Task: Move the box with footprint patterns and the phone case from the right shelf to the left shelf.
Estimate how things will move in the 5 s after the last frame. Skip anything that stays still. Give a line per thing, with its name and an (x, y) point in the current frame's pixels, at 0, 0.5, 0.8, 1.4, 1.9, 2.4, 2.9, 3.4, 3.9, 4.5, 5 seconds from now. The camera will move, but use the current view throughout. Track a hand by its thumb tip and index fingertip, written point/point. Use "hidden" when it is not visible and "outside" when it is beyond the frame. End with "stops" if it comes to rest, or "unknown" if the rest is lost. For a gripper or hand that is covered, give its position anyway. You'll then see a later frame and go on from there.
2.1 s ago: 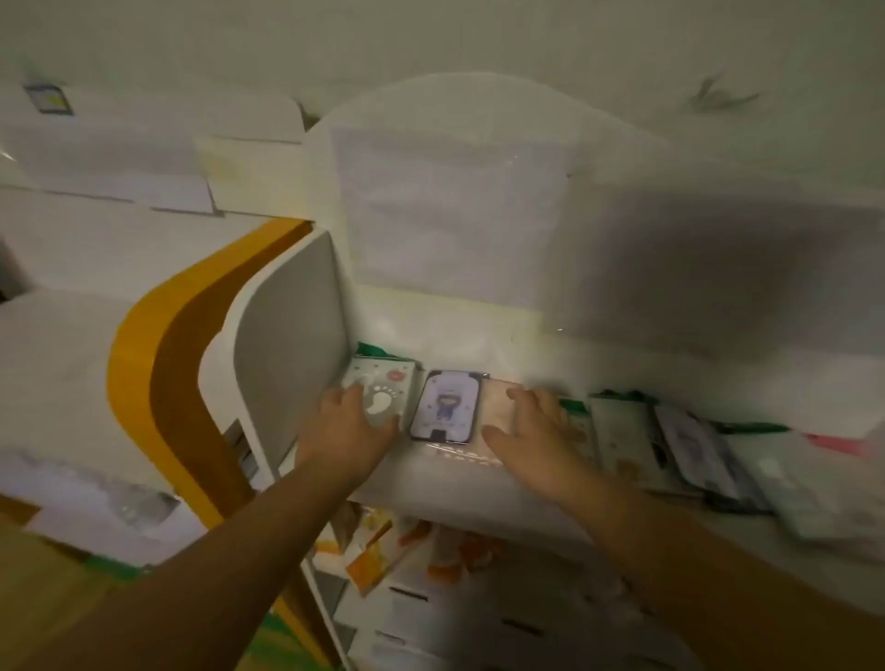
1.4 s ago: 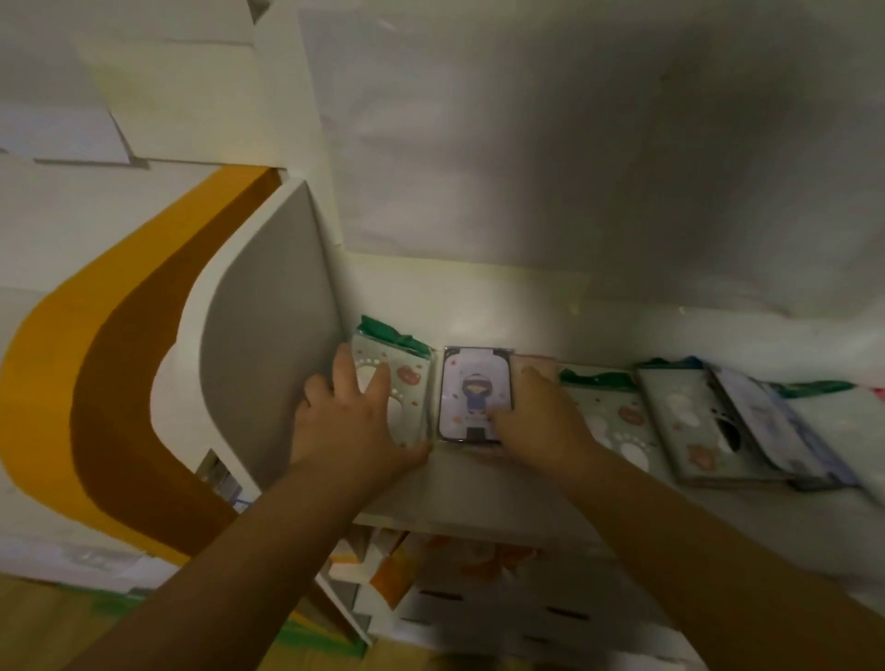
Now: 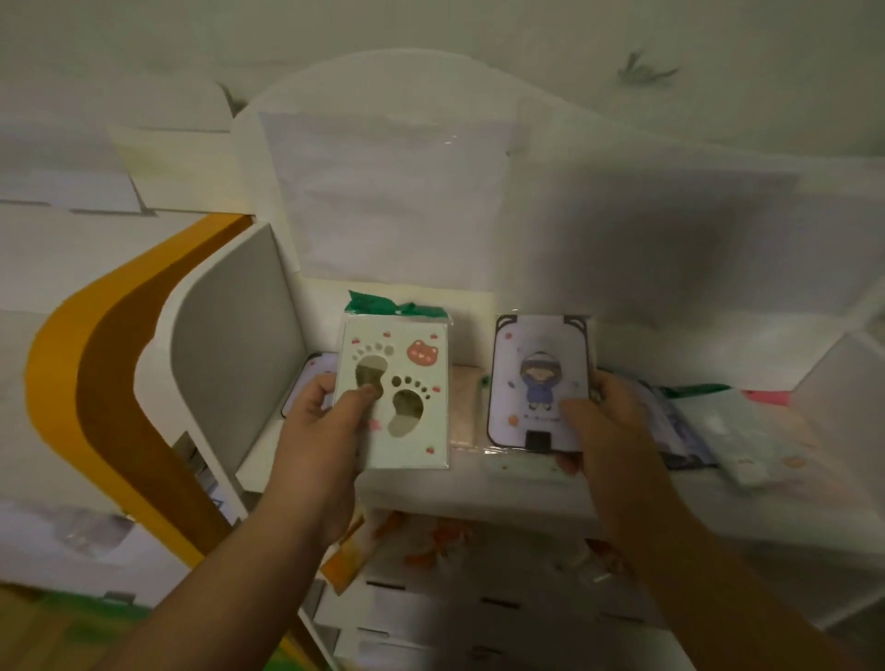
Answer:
green footprint box with a red bear face: (393, 389) (387, 475) (245, 494) outside outside outside outside outside outside outside outside
purple cartoon phone case: (539, 383) (583, 469) (478, 490) outside outside outside outside outside outside outside outside
left hand: (374, 386)/(374, 377) (351, 487)/(354, 473) (208, 553)/(196, 495) outside outside outside outside outside outside outside outside
right hand: (559, 402)/(556, 382) (603, 474)/(592, 449) (516, 493)/(497, 464) outside outside outside outside outside outside outside/(27, 367) outside/(20, 397)

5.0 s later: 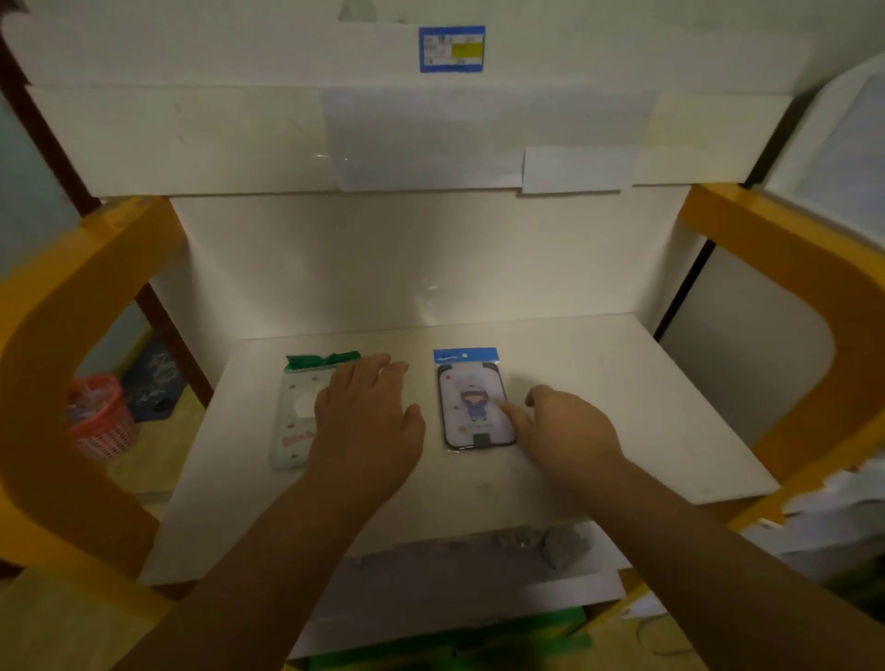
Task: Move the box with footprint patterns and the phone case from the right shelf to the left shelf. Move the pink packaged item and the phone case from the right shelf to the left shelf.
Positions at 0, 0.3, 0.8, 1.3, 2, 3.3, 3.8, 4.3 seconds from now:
pink quilted packaged item: (848, 342) (848, 342) (848, 342) (848, 342) (848, 342) (848, 342) (860, 341) outside
left hand: (414, 398)/(400, 351) (483, 385)/(460, 325) (742, 423)/(708, 337) outside outside outside outside/(882, 323) (880, 345)/(833, 311)
right hand: (504, 400)/(528, 415) (572, 395)/(585, 366) (880, 457)/outside outside outside (857, 364)/(870, 317) outside outside

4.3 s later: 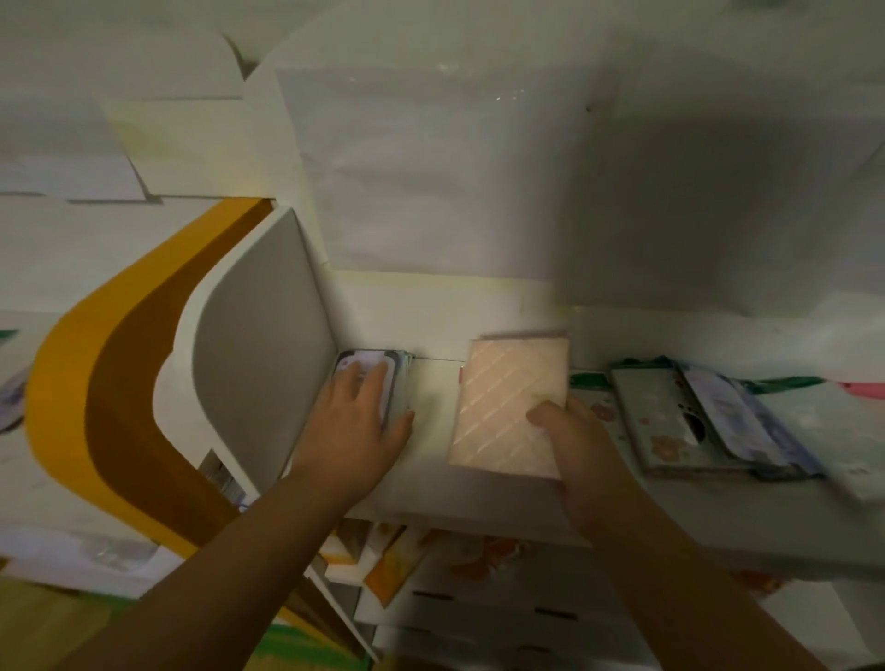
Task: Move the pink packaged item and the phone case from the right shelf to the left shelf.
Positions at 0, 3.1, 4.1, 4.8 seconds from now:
purple cartoon phone case: (366, 378) outside outside (36, 389)
pink quilted packaged item: (510, 405) outside (84, 383) (56, 399)
left hand: (410, 410)/(382, 359) outside outside outside/(11, 365)
right hand: (527, 414)/(520, 396) outside (91, 376)/(113, 353) (52, 393)/(89, 377)

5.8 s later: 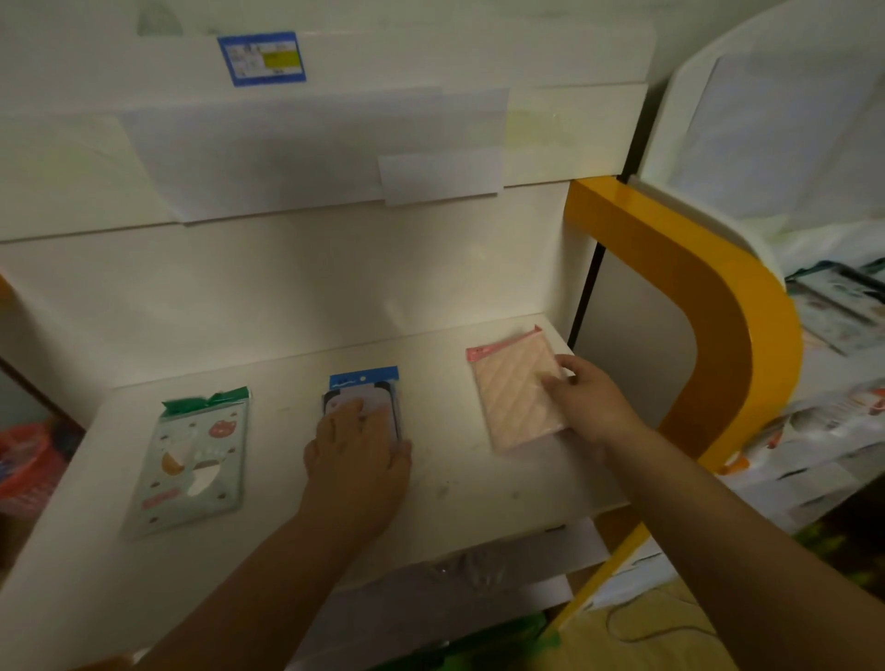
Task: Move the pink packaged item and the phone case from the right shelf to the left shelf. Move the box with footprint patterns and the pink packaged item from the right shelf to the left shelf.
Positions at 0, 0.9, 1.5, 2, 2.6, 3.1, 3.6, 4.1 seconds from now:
left hand: (404, 435)/(383, 397) (488, 397)/(477, 343) (807, 418)/(776, 343) outside outside outside/(876, 318) (806, 344)/(712, 331) (758, 353)/(687, 341)
right hand: (548, 374)/(548, 360) (564, 394)/(568, 356) outside outside outside outside (867, 339)/(840, 314) (851, 329)/(818, 315)

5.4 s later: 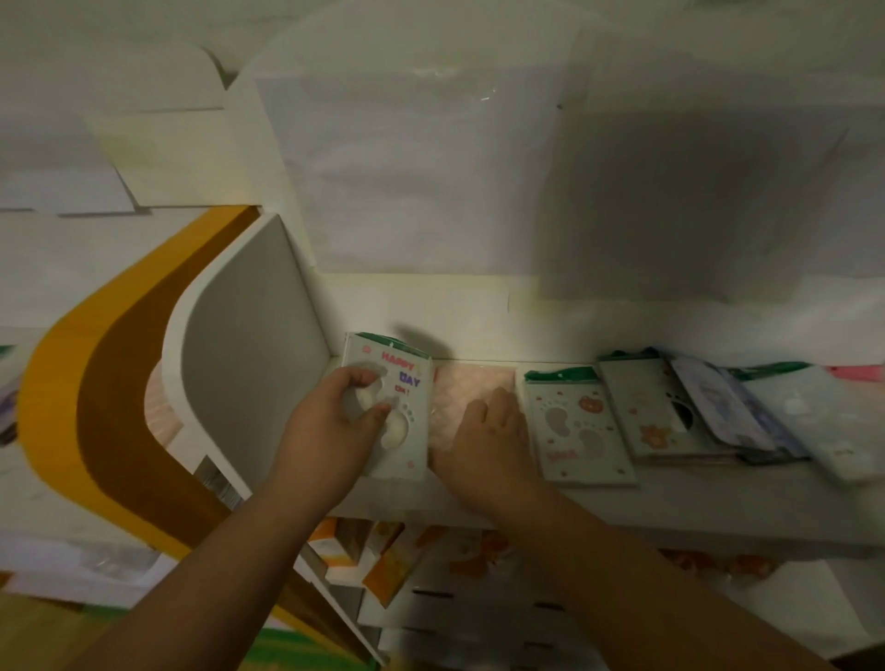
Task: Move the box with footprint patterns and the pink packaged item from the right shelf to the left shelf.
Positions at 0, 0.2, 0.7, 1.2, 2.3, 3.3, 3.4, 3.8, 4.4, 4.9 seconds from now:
green Happy Day footprint box: (384, 408) (378, 405) (373, 397) (377, 387) (162, 438) outside outside outside outside outside
pink quilted packaged item: (470, 400) (470, 400) (469, 408) (503, 416) (404, 382) outside outside outside outside outside
left hand: (388, 397)/(377, 376) (378, 395)/(368, 372) (373, 386)/(362, 364) (360, 384)/(366, 354) (136, 450)/(90, 384) outside outside outside outside outside
right hand: (418, 444)/(473, 402) (416, 443)/(470, 375) (441, 435)/(522, 341) (513, 398)/(525, 393) (431, 387)/(427, 362) outside outside outside outside outside

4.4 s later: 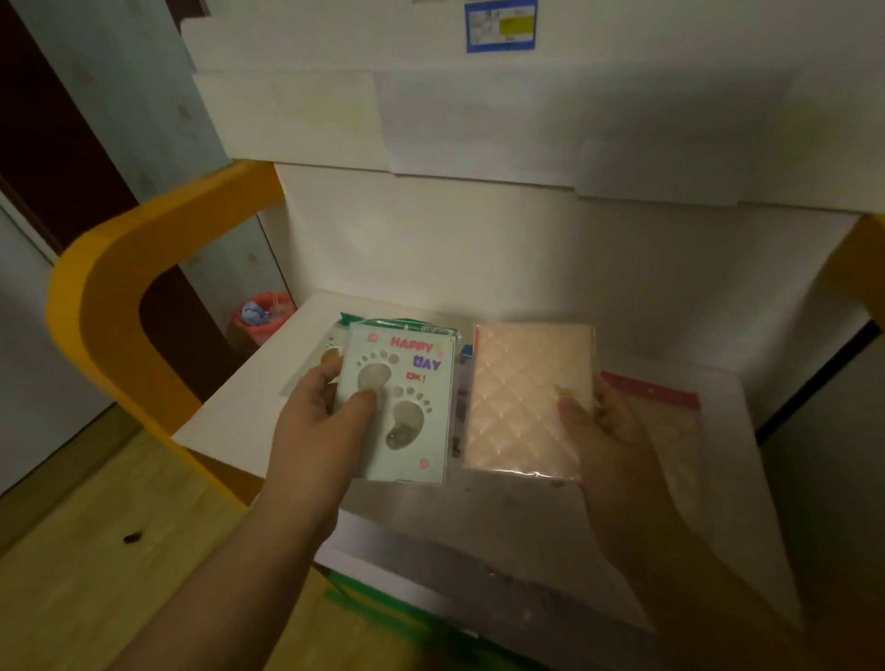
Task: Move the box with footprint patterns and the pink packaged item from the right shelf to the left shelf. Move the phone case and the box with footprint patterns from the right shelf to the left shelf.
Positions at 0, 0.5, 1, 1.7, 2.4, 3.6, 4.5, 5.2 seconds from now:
green Happy Day footprint box: (396, 403) (363, 350) (346, 363) (351, 358) (338, 364) (338, 364) (338, 364) hidden
pink quilted packaged item: (530, 400) (489, 372) (466, 381) (478, 387) (646, 439) (629, 446) (652, 461) (652, 461)
left hand: (372, 384)/(362, 357) (331, 328)/(321, 293) (320, 338)/(322, 316) (344, 360)/(359, 334) (480, 375)/(502, 359) (486, 377)/(503, 329) (603, 575)/(623, 474) unknown
right hand: (566, 396)/(558, 371) (499, 363)/(504, 344) (466, 374)/(464, 353) (485, 379)/(481, 355) (677, 432)/(702, 424) (639, 428)/(672, 408) outside/(863, 645) unknown

